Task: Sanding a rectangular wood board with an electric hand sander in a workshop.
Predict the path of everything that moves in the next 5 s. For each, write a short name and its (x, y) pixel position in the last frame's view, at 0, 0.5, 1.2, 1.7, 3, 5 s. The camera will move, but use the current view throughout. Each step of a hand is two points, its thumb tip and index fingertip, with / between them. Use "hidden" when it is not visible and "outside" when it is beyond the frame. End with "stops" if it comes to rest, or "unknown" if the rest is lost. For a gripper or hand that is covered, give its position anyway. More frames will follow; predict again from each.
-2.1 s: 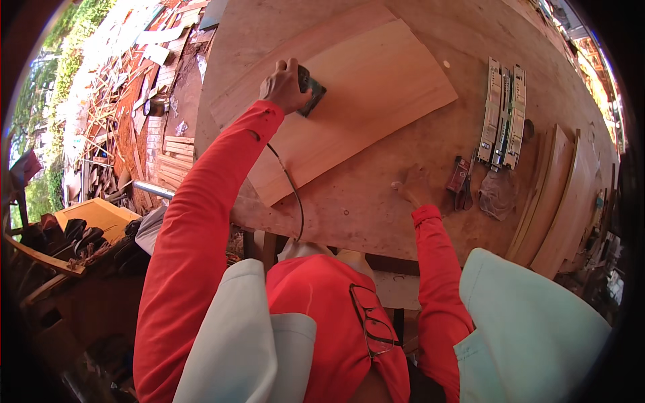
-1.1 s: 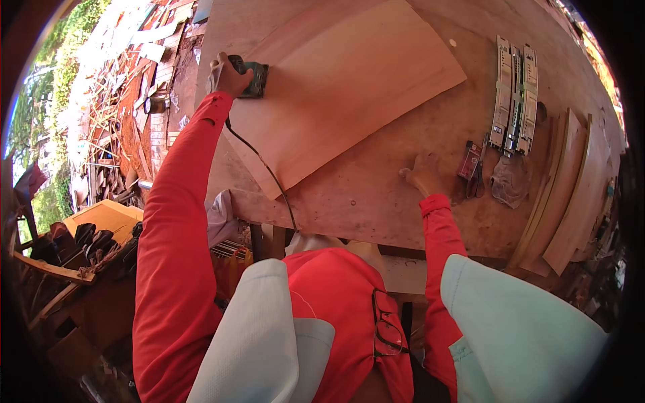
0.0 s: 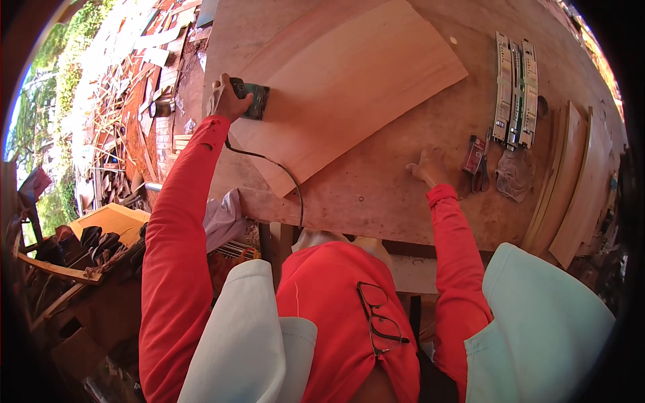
green corded electric hand sander: (251, 99) (246, 100) (287, 71) (303, 51) (291, 75) (218, 119)
left hand: (249, 94)/(229, 80) (243, 98)/(225, 78) (284, 70)/(279, 45) (303, 46)/(299, 23) (289, 74)/(282, 50) (217, 106)/(211, 82)
right hand: (407, 169)/(427, 148) (406, 165)/(427, 146) (407, 168)/(425, 151) (406, 169)/(425, 152) (407, 169)/(428, 150) (397, 154)/(405, 148)

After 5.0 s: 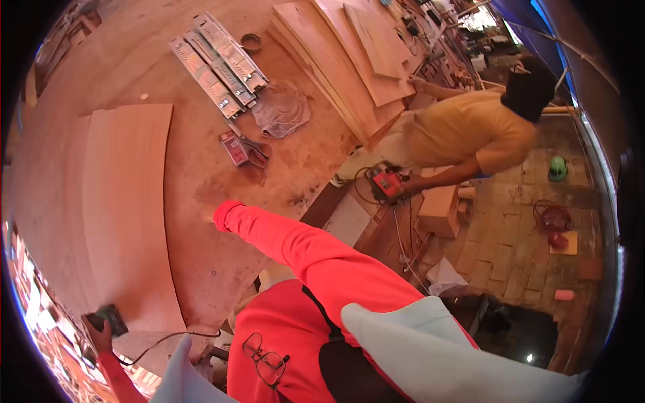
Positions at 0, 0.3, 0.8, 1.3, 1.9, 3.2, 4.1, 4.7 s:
green corded electric hand sander: (109, 321) (105, 303) (86, 234) (97, 186) (93, 216) (91, 255) (92, 267) (84, 221)
left hand: (99, 314)/(78, 303) (101, 305)/(82, 294) (81, 233)/(68, 221) (91, 185)/(75, 172) (90, 215)/(71, 208) (81, 254)/(66, 246) (86, 268)/(69, 258) (77, 217)/(63, 210)
right hand: (208, 207)/(209, 196) (212, 203)/(212, 192) (205, 200)/(210, 192) (223, 213)/(219, 193) (222, 209)/(218, 182) (217, 232)/(220, 212) (215, 218)/(215, 207) (219, 213)/(218, 200)

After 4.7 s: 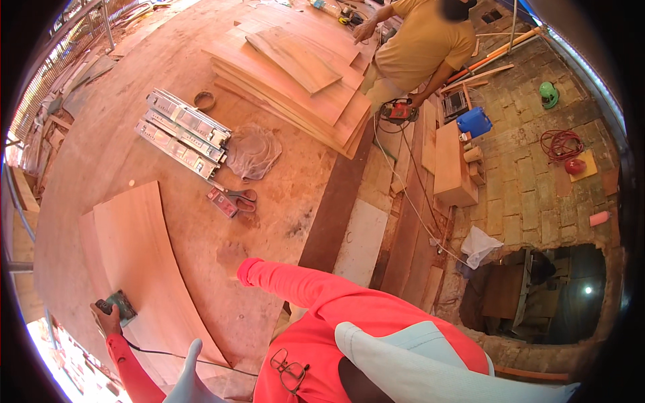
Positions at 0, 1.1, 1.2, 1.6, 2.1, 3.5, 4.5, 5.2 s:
green corded electric hand sander: (118, 307) (150, 318) (150, 315) (150, 312) (151, 322) (274, 332) (295, 334) (315, 333)
left hand: (111, 305)/(97, 303) (139, 315)/(124, 320) (136, 308)/(122, 314) (139, 305)/(124, 312) (139, 310)/(122, 317) (258, 332)/(244, 348) (282, 339)/(271, 357) (304, 341)/(295, 358)
right hand: (231, 265)/(227, 255) (341, 248)/(343, 240) (355, 247)/(361, 243) (362, 273)/(369, 272) (366, 266)/(372, 267) (381, 171)/(385, 173) (358, 125)/(353, 106) (350, 110)/(343, 91)

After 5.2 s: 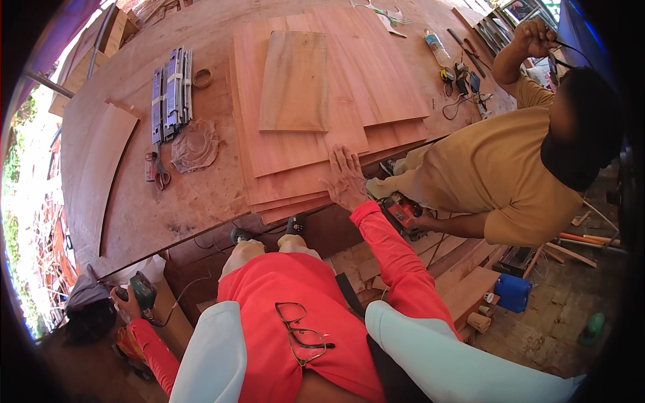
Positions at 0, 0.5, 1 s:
right hand: (323, 177)/(335, 149) (317, 191)/(321, 180) (248, 281)/(251, 270)

